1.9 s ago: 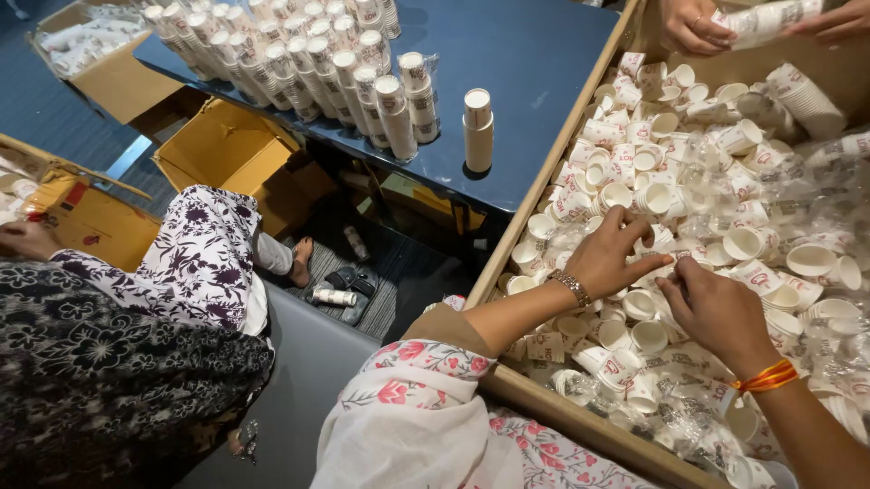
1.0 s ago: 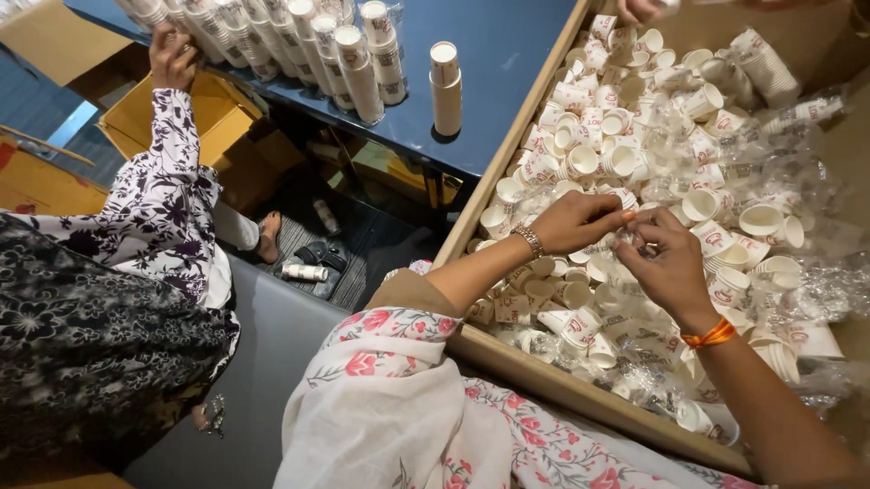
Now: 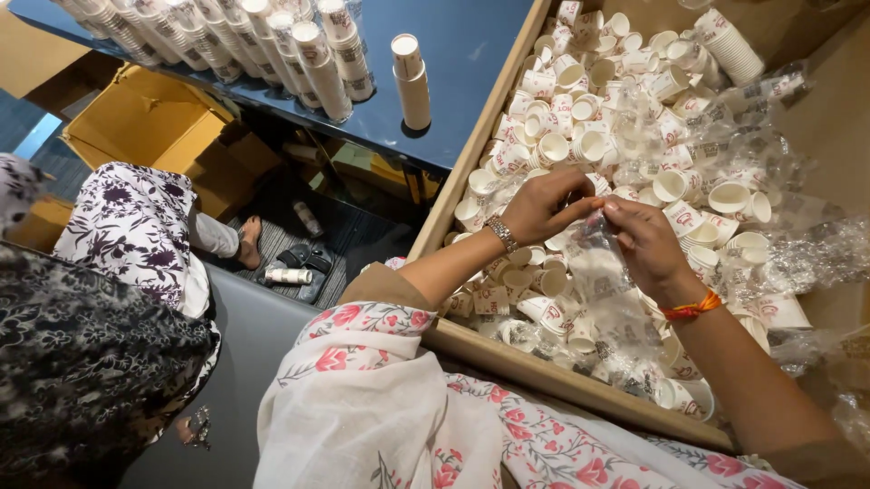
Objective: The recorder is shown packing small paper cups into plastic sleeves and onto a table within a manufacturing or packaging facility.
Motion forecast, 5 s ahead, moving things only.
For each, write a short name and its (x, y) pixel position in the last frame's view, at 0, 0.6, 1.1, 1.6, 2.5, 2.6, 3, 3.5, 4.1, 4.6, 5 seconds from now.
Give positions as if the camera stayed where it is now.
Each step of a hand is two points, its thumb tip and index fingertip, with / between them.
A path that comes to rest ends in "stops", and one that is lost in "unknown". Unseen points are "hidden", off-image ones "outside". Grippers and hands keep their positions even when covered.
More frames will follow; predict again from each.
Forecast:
tall stack of paper cups: (411, 83) (411, 83) (411, 83) (411, 83) (411, 83) (411, 83) (440, 58) (403, 75) (406, 103) (413, 128) (401, 129)
clear plastic sleeve: (598, 261) (669, 231) (616, 264) (562, 204) (453, 56) (420, 9) (432, 27) (388, 64) (398, 98) (406, 121) (397, 127)
left hand: (598, 205)/(587, 199) (591, 194)/(586, 202) (599, 208)/(598, 197) (575, 134)/(580, 146) (424, 51)/(426, 65) (429, 61)/(430, 76) (442, 98)/(438, 109) (429, 101)/(431, 97) (416, 70)/(421, 77) (457, 118)/(454, 123) (418, 104)/(412, 112)
right hand: (612, 205)/(590, 207) (616, 209)/(617, 188) (619, 209)/(616, 207) (592, 184)/(582, 168) (472, 92)/(472, 93) (464, 78)/(467, 91) (477, 114)/(481, 121) (455, 74)/(468, 87) (436, 80)/(445, 84) (441, 76)/(443, 85) (414, 131)/(423, 112)

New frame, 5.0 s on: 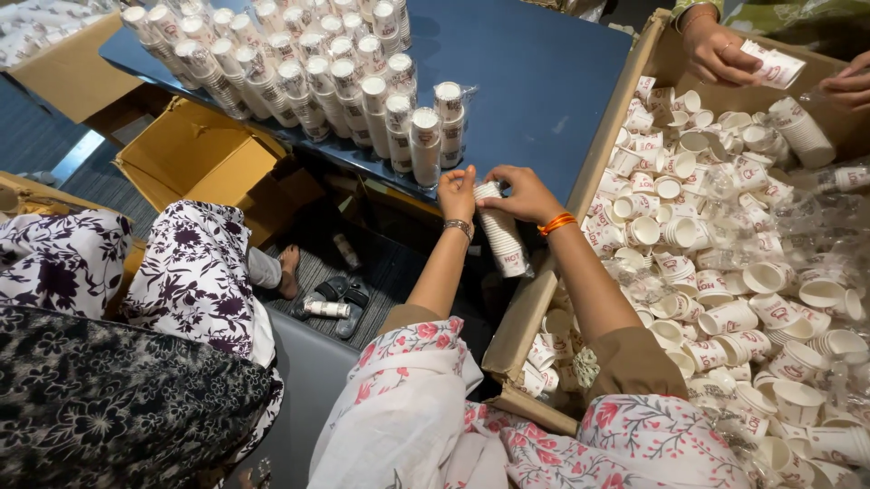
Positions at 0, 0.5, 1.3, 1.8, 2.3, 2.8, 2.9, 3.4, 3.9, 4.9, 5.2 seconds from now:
tall stack of paper cups: (500, 231) (506, 199) (444, 147) stops
clear plastic sleeve: (502, 234) (506, 199) (443, 143) stops
left hand: (473, 165)/(466, 171) (500, 204)/(490, 173) (468, 203)/(459, 186) (619, 293)/(627, 278) (646, 344)/(647, 336) (642, 321)/(642, 307) (641, 314)/(641, 299) (624, 292)/(621, 275) (620, 287)/(624, 268) (593, 320)/(609, 270) (622, 298)/(616, 264)
right hand: (478, 200)/(486, 180) (499, 163)/(497, 179) (475, 238)/(473, 227) (614, 324)/(616, 311) (583, 321)/(582, 318) (581, 321)/(580, 319) (582, 320)/(581, 319) (618, 290)/(614, 257) (586, 316)/(581, 305) (600, 384)/(593, 355) (613, 397)/(584, 361)

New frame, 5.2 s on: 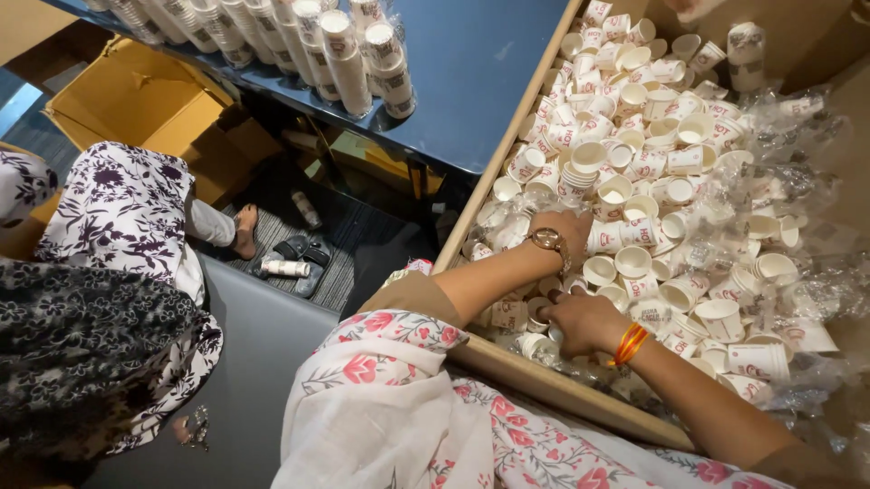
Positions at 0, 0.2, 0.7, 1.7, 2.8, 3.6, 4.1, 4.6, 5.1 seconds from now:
short stack of paper cups: (593, 236) (591, 220) (604, 207) (613, 197) (610, 191) (616, 191) (605, 206) (598, 223) (603, 213)
white paper cup with red print: hidden (592, 294) (631, 233) (636, 243) (660, 224) (629, 255) hidden hidden hidden
white paper cup with red print: hidden hidden hidden hidden hidden hidden hidden (624, 256) (650, 217)
left hand: (585, 255)/(582, 222) (586, 237)/(585, 203) (586, 222)/(599, 185) (615, 216)/(633, 167) (623, 213)/(611, 169) (635, 212)/(626, 153) (628, 221)/(610, 196) (619, 242)/(606, 214) (625, 230)/(618, 191)
right hand: (572, 352)/(546, 319) (596, 323)/(585, 290) (613, 248)/(620, 217) (634, 219)/(630, 205) (634, 220)/(644, 197) (621, 223)/(629, 201) (593, 312)/(589, 288) (593, 288)/(579, 283) (666, 213)/(668, 202)

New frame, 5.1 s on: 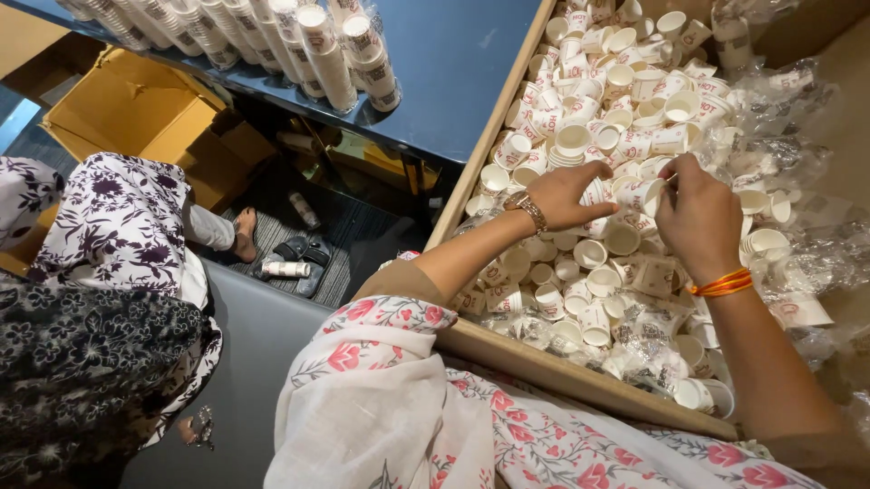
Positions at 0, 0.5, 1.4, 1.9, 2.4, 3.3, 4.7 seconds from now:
short stack of paper cups: (595, 194) (605, 201) (605, 196) (598, 183) (591, 173) (610, 181) (597, 184)
white paper cup with red print: hidden hidden hidden (649, 173) (627, 170) hidden hidden
left hand: (618, 210)/(610, 172) (619, 221)/(618, 183) (613, 213)/(605, 178) (626, 197)/(612, 146) (605, 181)/(591, 156) (605, 192)/(612, 153) (606, 200)/(597, 163)
right hand: (657, 191)/(659, 180) (623, 198)/(632, 192) (588, 231)/(604, 209) (663, 192)/(663, 150) (632, 180)/(634, 143) (627, 177)/(627, 155) (571, 253)/(588, 237)

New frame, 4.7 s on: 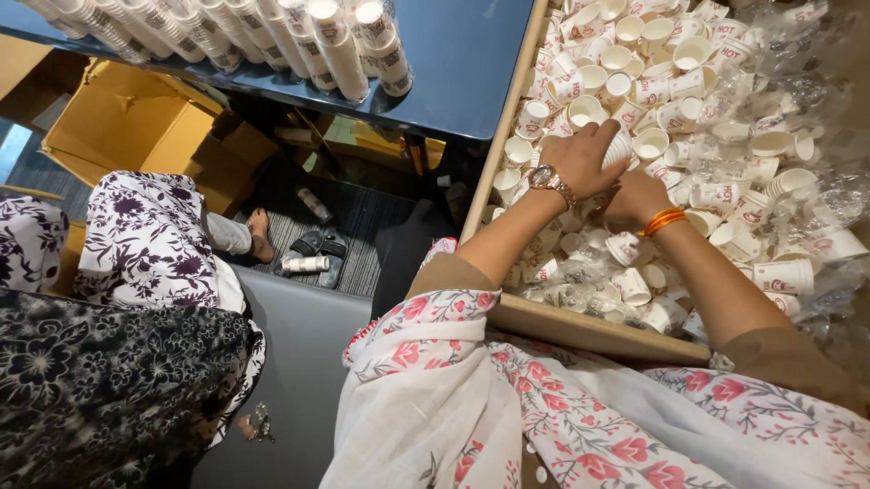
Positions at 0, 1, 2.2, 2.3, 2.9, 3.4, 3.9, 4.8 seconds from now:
short stack of paper cups: (616, 148) (625, 137) (631, 149) (631, 152) (648, 138) (637, 139) (636, 139) (643, 155)
white paper cup with red print: hidden (676, 94) (663, 119) (665, 121) hidden hidden hidden hidden
left hand: (626, 164)/(614, 127) (646, 139)/(641, 96) (651, 168)/(643, 107) (652, 169)/(645, 107) (635, 165)/(662, 104) (623, 165)/(641, 119) (624, 166)/(638, 120) (642, 179)/(656, 127)
right hand: (591, 219)/(606, 201) (663, 130)/(698, 80) (658, 123)/(665, 101) (668, 117)/(670, 108) (655, 138)/(651, 136) (642, 145)/(647, 141) (647, 144)/(651, 128) (667, 103)/(634, 114)

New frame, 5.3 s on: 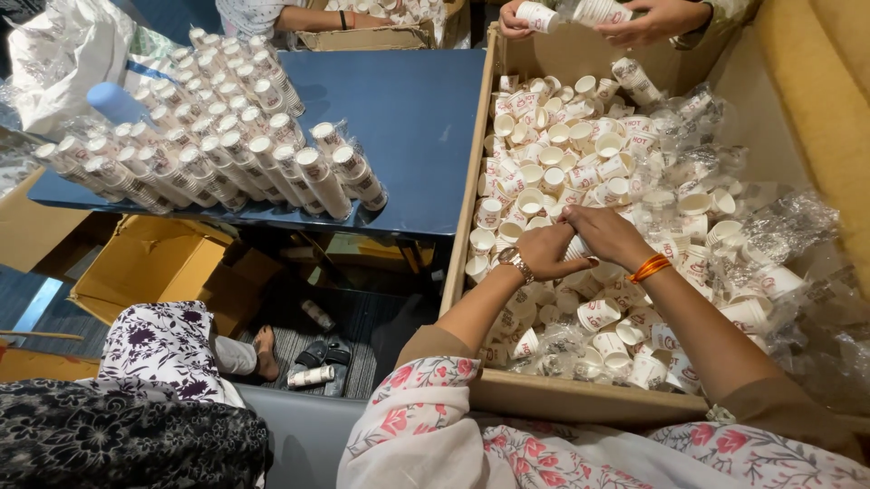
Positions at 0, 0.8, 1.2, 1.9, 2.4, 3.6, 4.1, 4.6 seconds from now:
short stack of paper cups: (576, 246) (576, 247) (575, 248) (571, 250) (567, 251) (533, 198) (536, 205) (520, 201)
white paper cup with red print: hidden hidden hidden hidden hidden (585, 223) (558, 227) hidden
left hand: (592, 265)/(573, 239) (587, 267)/(568, 245) (586, 268)/(564, 249) (583, 268)/(564, 247) (583, 268)/(561, 249) (563, 198)/(541, 186) (554, 193)/(538, 190) (528, 183)/(506, 178)
right hand: (568, 210)/(566, 219) (566, 216)/(564, 221) (565, 217)/(564, 222) (561, 218)/(562, 226) (562, 217)/(564, 227) (575, 230)/(577, 198) (541, 255)/(547, 213) (555, 242)/(556, 212)

